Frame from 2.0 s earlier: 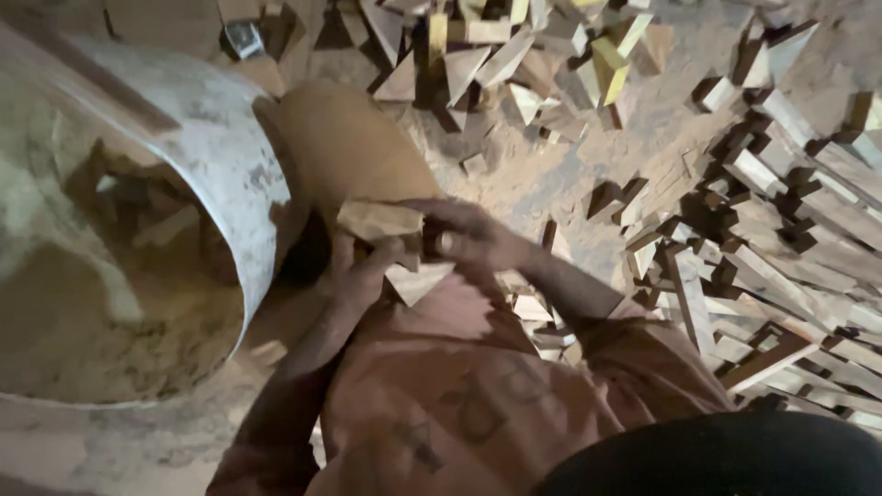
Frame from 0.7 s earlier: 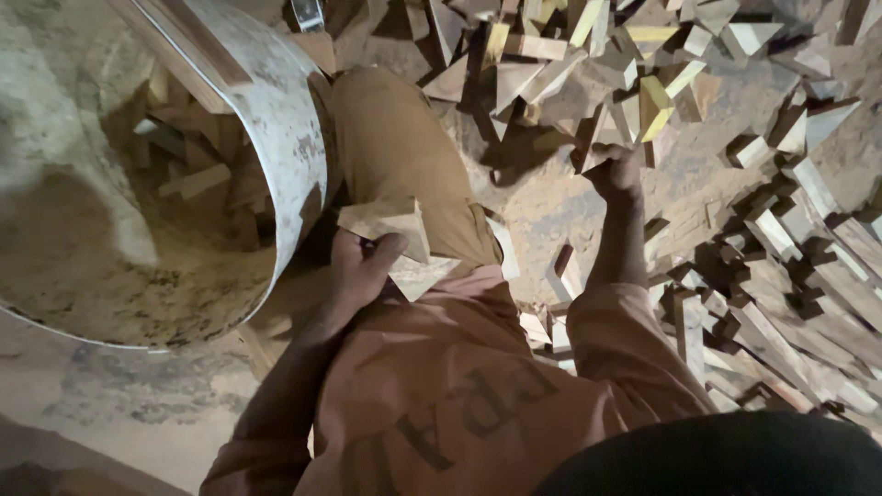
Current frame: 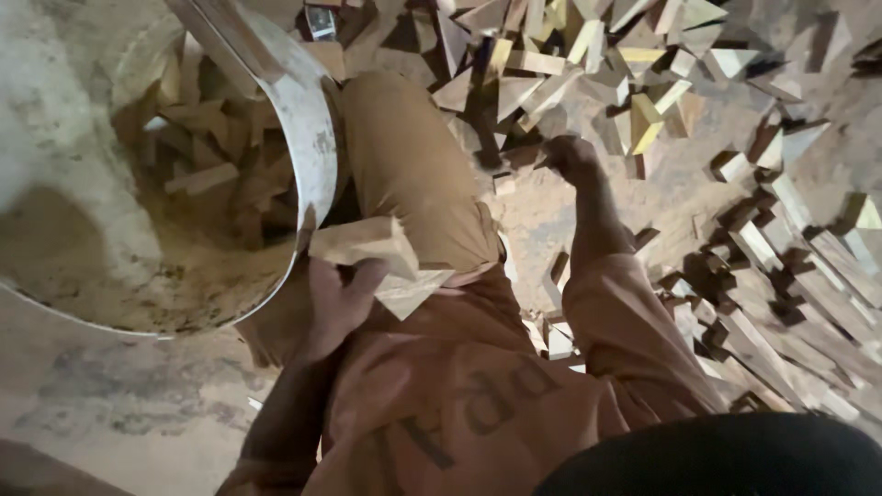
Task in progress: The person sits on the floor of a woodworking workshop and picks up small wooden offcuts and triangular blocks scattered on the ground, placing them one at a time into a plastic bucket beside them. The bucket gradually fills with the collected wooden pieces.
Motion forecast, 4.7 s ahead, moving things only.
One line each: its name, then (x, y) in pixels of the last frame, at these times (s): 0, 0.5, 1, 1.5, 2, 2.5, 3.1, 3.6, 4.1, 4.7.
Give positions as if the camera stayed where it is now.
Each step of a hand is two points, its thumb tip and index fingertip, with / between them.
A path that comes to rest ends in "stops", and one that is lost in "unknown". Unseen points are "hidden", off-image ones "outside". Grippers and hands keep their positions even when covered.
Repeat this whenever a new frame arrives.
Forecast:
bunch of pale wooden wedges: (378, 259) (376, 277) (241, 329) (268, 337) (76, 205) hidden hidden hidden hidden hidden
handful of small wooden offcuts: (551, 149) (616, 160) (563, 176) (557, 176) (308, 130) hidden hidden hidden hidden hidden
stack of triangular wooden blocks: hidden hidden hidden hidden hidden (522, 99) (538, 136) (504, 176) (425, 231) (408, 259)
left hand: (383, 261)/(375, 238) (389, 280)/(383, 255) (253, 321)/(243, 305) (265, 323)/(249, 310) (131, 229)/(37, 203) (276, 400)/(277, 367) (430, 238)/(432, 228) (490, 249)/(471, 168) (429, 292)/(397, 209) (397, 299)/(390, 223)
right hand: (534, 146)/(538, 137) (602, 166)/(601, 153) (526, 177)/(546, 156) (548, 169)/(567, 159) (340, 180)/(334, 125) (498, 110)/(542, 89) (505, 137)/(562, 106) (497, 244)/(536, 140) (437, 198)/(432, 173) (478, 171)/(493, 135)

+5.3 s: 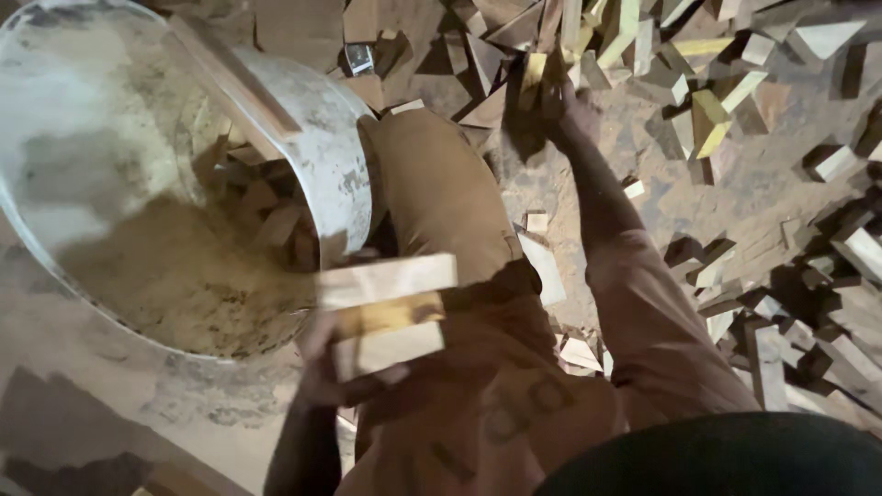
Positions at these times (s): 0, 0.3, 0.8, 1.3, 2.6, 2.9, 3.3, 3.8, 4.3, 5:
stack of triangular wooden blocks: (389, 311) (203, 299) hidden hidden hidden hidden hidden hidden hidden hidden
small pale wooden offcut: (568, 85) (578, 140) hidden hidden hidden hidden hidden hidden hidden hidden
bunch of brown wooden wedges: hidden hidden hidden hidden hidden hidden (413, 12) (468, 70) (505, 123) (426, 252)
left hand: (403, 363)/(365, 284) (264, 339)/(176, 308) (188, 298)/(97, 285) (324, 246)/(297, 214) (323, 275)/(302, 245) (332, 262)/(315, 241) (333, 256)/(318, 238) (327, 250)/(314, 231) (439, 304)/(384, 242) (454, 281)/(424, 245)
right hand: (539, 100)/(560, 71) (560, 133)/(583, 112) (341, 232)/(322, 182) (405, 51)/(392, 18) (395, 106)/(384, 67) outside (418, 26)/outside (451, 103)/(453, 77) (502, 146)/(511, 86) (452, 271)/(443, 227)

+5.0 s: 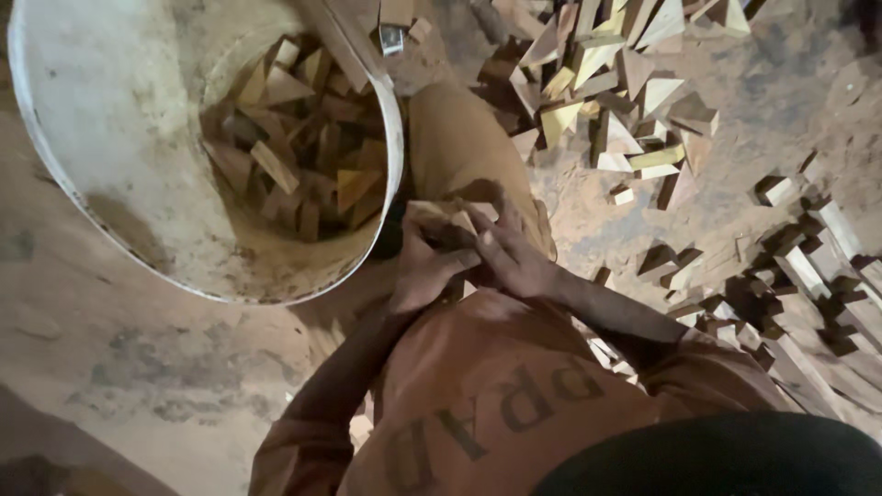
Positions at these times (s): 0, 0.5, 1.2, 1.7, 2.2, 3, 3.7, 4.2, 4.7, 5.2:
bunch of brown wooden wedges: (452, 225) (456, 239) (473, 228) (489, 231) (229, 162) hidden hidden hidden hidden hidden
yellowish wooden offcuts: (558, 121) (551, 104) (552, 110) (494, 124) (366, 155) hidden hidden hidden hidden hidden
bunch of tan triangular blocks: hidden hidden hidden hidden hidden hidden hidden (548, 141) (560, 137) (455, 208)
left hand: (476, 255)/(446, 219) (476, 259)/(461, 225) (486, 246)/(479, 214) (499, 260)/(452, 210) (236, 197)/(146, 190) (256, 243)/(268, 237) (438, 263)/(442, 266) (470, 231)/(480, 229) (494, 214)/(495, 196) (456, 238)/(459, 230)
right hand: (482, 242)/(471, 202) (534, 98)/(572, 85) (518, 126)/(531, 112) (480, 123)/(491, 100) (398, 175)/(404, 79) (415, 106)/(428, 88) (509, 122)/(533, 114) (538, 137)/(560, 147) (539, 147)/(563, 133) (564, 136)/(612, 92)

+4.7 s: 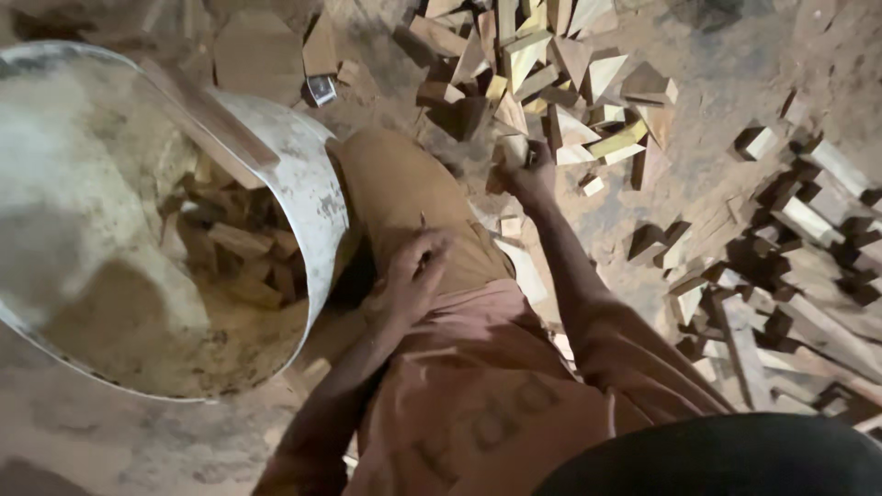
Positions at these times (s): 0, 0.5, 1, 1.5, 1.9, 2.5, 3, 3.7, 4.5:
bunch of tan triangular blocks: (513, 149) (414, 251) (378, 296) (420, 286) (385, 299) hidden hidden hidden hidden
yellow and pale wooden offcuts: (619, 141) (619, 141) (628, 136) (608, 119) (629, 161) (373, 183) (171, 201) stops
pair of pale wooden triangles: hidden hidden hidden hidden hidden (557, 156) (576, 148) (526, 189) (420, 284)
left hand: (451, 253)/(449, 233) (421, 281)/(423, 273) (383, 323)/(388, 317) (423, 312)/(420, 303) (398, 335)/(385, 317) (139, 437)/(94, 443) (405, 346)/(421, 343) (514, 236)/(499, 210) (409, 326)/(409, 305)
right hand: (493, 164)/(516, 142) (515, 147)/(554, 92) (556, 140)/(578, 95) (596, 180)/(594, 124) (595, 170)/(598, 135) (398, 219)/(390, 183) (575, 169)/(608, 137) (515, 218)/(538, 176) (621, 112)/(673, 76)

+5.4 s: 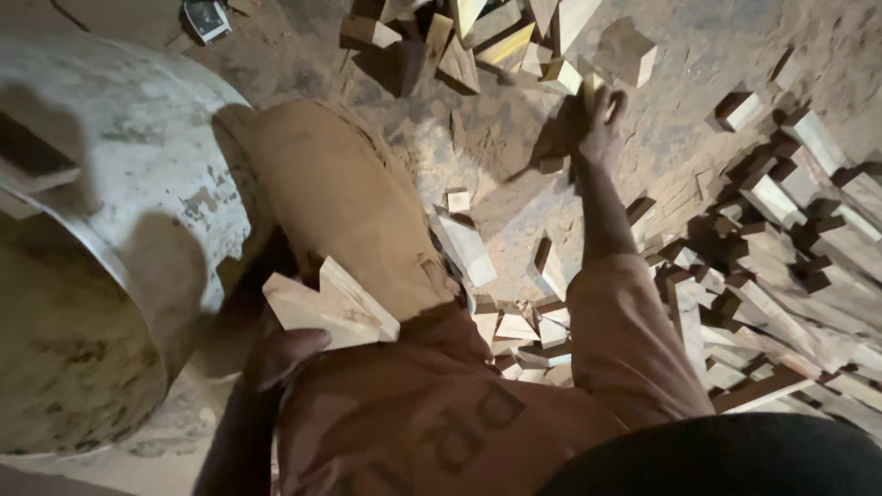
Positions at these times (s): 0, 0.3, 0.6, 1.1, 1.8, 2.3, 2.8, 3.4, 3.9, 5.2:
pair of pale wooden triangles: (333, 306) (334, 303) (330, 300) (324, 290) hidden hidden hidden hidden hidden hidden
handful of short wooden blocks: (590, 91) (602, 92) (569, 110) (553, 84) outside hidden hidden hidden hidden hidden
yellow wooden wedges: hidden hidden hidden hidden hidden outside outside (466, 143) (362, 236) (343, 320)
large brown wooden wedge: hidden hidden hidden hidden hidden hidden hidden (542, 131) (435, 217) (293, 189)
left hand: (320, 336)/(322, 301) (325, 330)/(334, 300) (325, 325)/(331, 288) (345, 311)/(336, 257) outside (153, 307)/(151, 277) (173, 314)/(163, 276) (359, 296)/(339, 257) (335, 262)/(334, 240) (343, 321)/(327, 253)
right hand: (563, 105)/(595, 71) (574, 109)/(626, 70) (552, 152)/(588, 68) (540, 109)/(550, 65) (67, 260)/(7, 217) (469, 54)/(510, 23) outside (504, 171)/(508, 151) (412, 262)/(398, 200) (450, 176)/(466, 142)

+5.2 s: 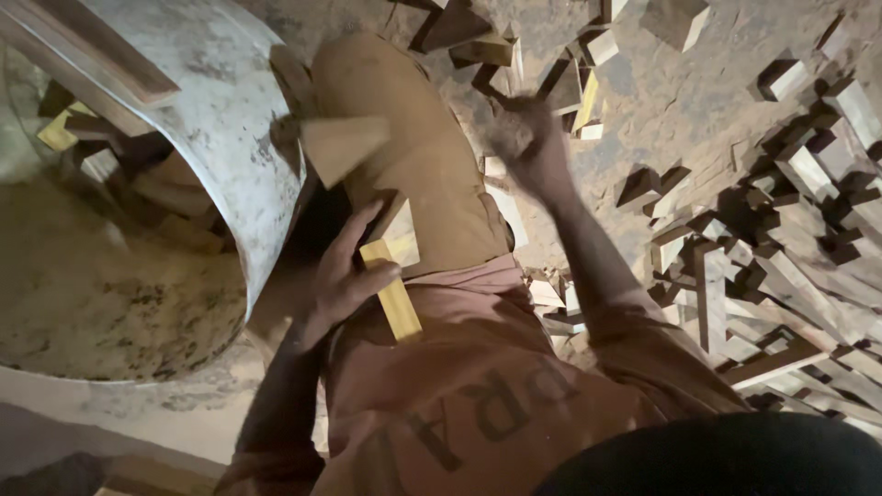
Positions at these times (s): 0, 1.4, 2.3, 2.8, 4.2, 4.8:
yellow wooden wedges: (393, 273) (339, 318) hidden hidden hidden hidden
handful of brown wooden blocks: hidden hidden (449, 37) (486, 51) (443, 34) (496, 85)
left hand: (396, 272)/(379, 207) (346, 362)/(279, 246) (336, 341)/(336, 324) (383, 208)/(373, 172) (380, 81)/(340, 42) outside
right hand: (499, 135)/(516, 101) (520, 105)/(571, 63) (463, 74)/(447, 24) (471, 66)/(474, 22) (433, 97)/(419, 42) (484, 141)/(482, 81)

